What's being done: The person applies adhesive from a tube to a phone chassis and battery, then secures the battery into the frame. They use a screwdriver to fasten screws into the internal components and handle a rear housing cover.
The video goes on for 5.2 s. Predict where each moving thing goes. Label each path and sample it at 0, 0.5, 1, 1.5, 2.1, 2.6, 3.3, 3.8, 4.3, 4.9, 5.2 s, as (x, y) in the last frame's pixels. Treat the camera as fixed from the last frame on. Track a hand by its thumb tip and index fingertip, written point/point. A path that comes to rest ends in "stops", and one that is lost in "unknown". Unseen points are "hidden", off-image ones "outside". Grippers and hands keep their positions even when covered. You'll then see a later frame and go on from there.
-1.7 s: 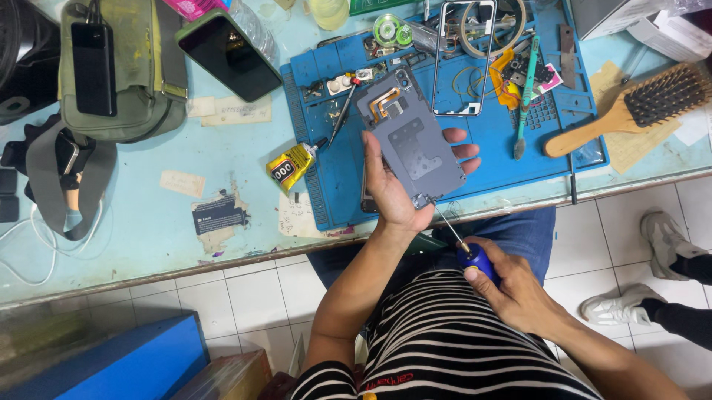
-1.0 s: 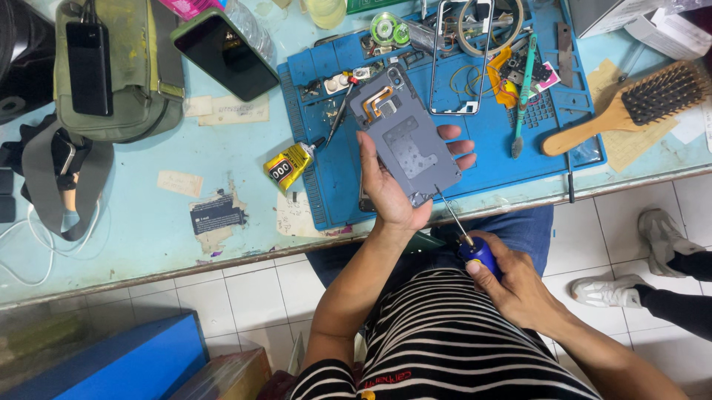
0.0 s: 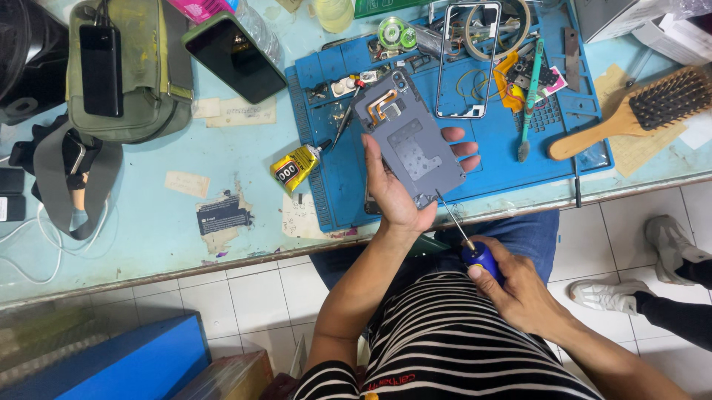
gray phone rear housing cover: (408, 138) (410, 139) (422, 144) (445, 149) (444, 147) (443, 150) (460, 147) stops
blue electric screwdriver: (481, 260) (483, 261) (485, 268) (490, 267) (492, 265) (485, 268) (512, 263) (463, 249) (417, 325) (411, 339) (409, 347)
left hand: (359, 142)/(433, 120) (359, 142)/(435, 122) (374, 137)/(450, 131) (400, 131)/(475, 137) (399, 131)/(473, 133) (402, 133)/(474, 139) (468, 140)/(441, 104) (495, 275)/(480, 195) (440, 349)/(456, 307) (425, 373)/(451, 336) (426, 377)/(450, 339)
right hand: (470, 269)/(470, 241) (472, 270)/(468, 244) (476, 276)/(471, 247) (478, 278)/(474, 246) (480, 275)/(474, 244) (474, 277)/(471, 248) (506, 252)/(488, 233) (468, 250)/(468, 224) (508, 305)/(495, 279) (532, 344)/(525, 315) (528, 340)/(522, 317)

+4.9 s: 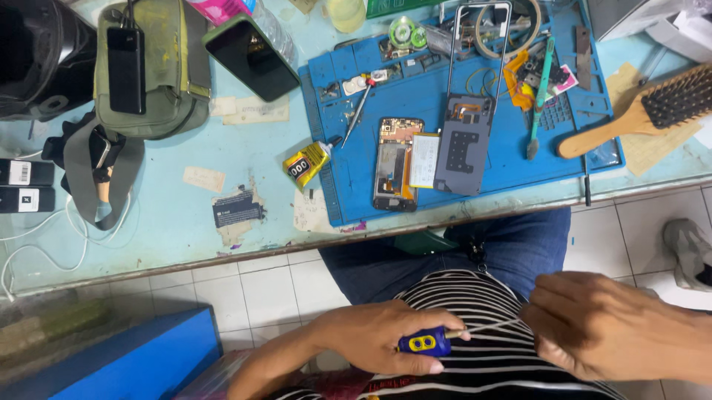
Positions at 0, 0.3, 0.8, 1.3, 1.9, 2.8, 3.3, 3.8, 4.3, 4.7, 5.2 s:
gray phone rear housing cover: (463, 144) (463, 144) (463, 144) (463, 144) (463, 144) (490, 143) (495, 142) (432, 146) (480, 159) (480, 152) (488, 155)
blue electric screwdriver: (421, 343) (418, 351) (420, 360) (402, 358) (468, 251) (534, 270) (538, 269) (541, 271) (535, 276) (520, 281) (525, 279)
left hand: (434, 377)/(459, 343) (434, 380)/(458, 346) (437, 389)/(463, 358) (422, 380)/(444, 349) (481, 236)/(476, 216) (500, 182)/(461, 123) (491, 178)/(454, 122) (410, 168)/(423, 150) (431, 140)/(490, 162) (430, 135)/(491, 158) (440, 143)/(499, 162)
right hand: (540, 355)/(533, 326) (536, 350)/(530, 327) (539, 356)/(547, 345) (571, 325)/(576, 321) (466, 290)/(469, 236) (522, 269)/(526, 258) (529, 266)/(526, 257) (531, 273)/(527, 256) (520, 286)/(520, 254) (507, 294)/(504, 261) (511, 288)/(509, 257)

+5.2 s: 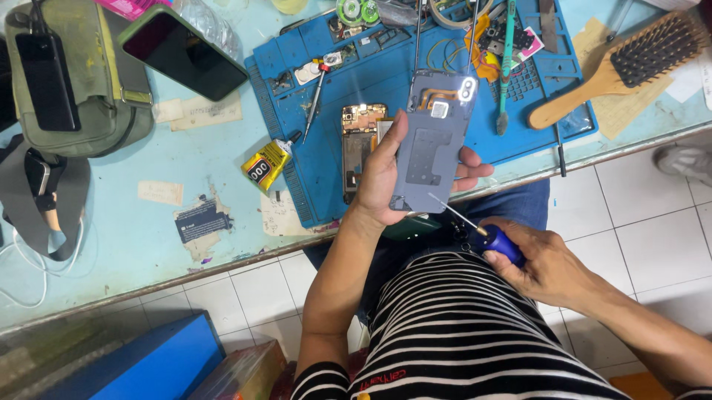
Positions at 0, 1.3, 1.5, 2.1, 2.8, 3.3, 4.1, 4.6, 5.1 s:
gray phone rear housing cover: (433, 142) (399, 128) (399, 127) (399, 127) (395, 127) (398, 126) (399, 129) (410, 132) (425, 135)
blue electric screwdriver: (501, 246) (473, 254) stops
left hand: (393, 113)/(462, 128) (346, 135)/(424, 103) (347, 133)/(423, 104) (348, 133)/(423, 103) (347, 132)/(422, 103) (349, 129)/(424, 108) (351, 130)/(425, 112) (363, 135)/(444, 117) (378, 127)/(457, 118)
right hand: (487, 257)/(484, 223) (463, 260)/(457, 234) (462, 260)/(456, 236) (462, 262)/(454, 237) (458, 261)/(452, 236) (456, 261)/(451, 235) (460, 258)/(456, 230) (459, 258)/(455, 232) (459, 260)/(454, 236)

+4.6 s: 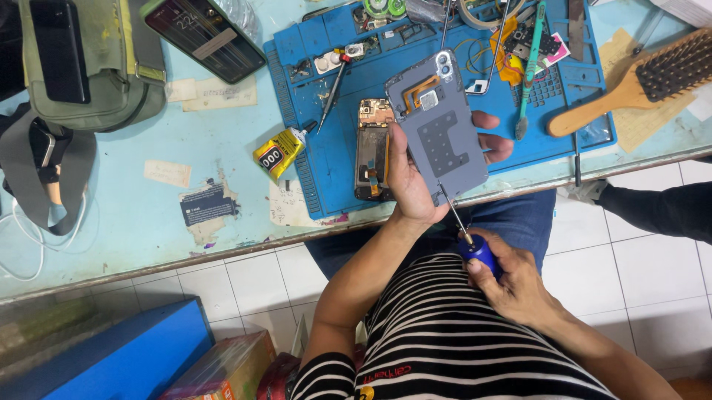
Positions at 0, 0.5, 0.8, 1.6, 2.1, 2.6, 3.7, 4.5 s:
gray phone rear housing cover: (436, 128) (452, 132) (449, 131) (436, 127) (430, 122) (433, 121) (418, 121) (424, 121)
left hand: (386, 128)/(472, 115) (403, 120)/(486, 118) (396, 125)/(484, 118) (380, 131)/(470, 115) (375, 127)/(466, 108) (376, 128)/(469, 109) (367, 143)/(441, 101) (371, 142)/(451, 107)

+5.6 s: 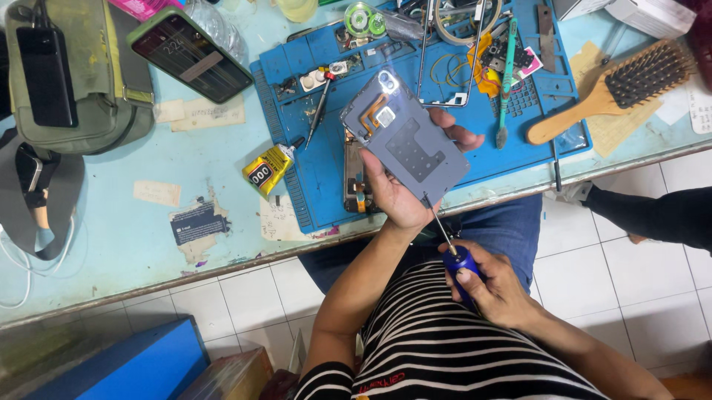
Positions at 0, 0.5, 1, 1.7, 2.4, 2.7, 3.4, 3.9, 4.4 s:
gray phone rear housing cover: (405, 136) (342, 129) (353, 127) (382, 146) (383, 149) (382, 164) (451, 239) (451, 242) (445, 249)
blue electric screwdriver: (462, 268) (487, 173) (451, 140) (475, 144) stops
left hand: (357, 157)/(428, 115) (292, 149)/(347, 101) (303, 148)/(364, 100) (356, 190)/(396, 128) (360, 196)/(395, 121) (368, 208)/(373, 115) (442, 222)/(447, 182) (447, 229)/(456, 206) (445, 242)/(454, 220)
right hand: (457, 270)/(442, 249) (475, 185)/(490, 149) (436, 160)/(453, 114) (415, 203)/(418, 192) (414, 219)/(418, 205) (415, 223)/(422, 205) (473, 226)/(476, 209) (480, 214)/(477, 211) (468, 231)/(467, 223)

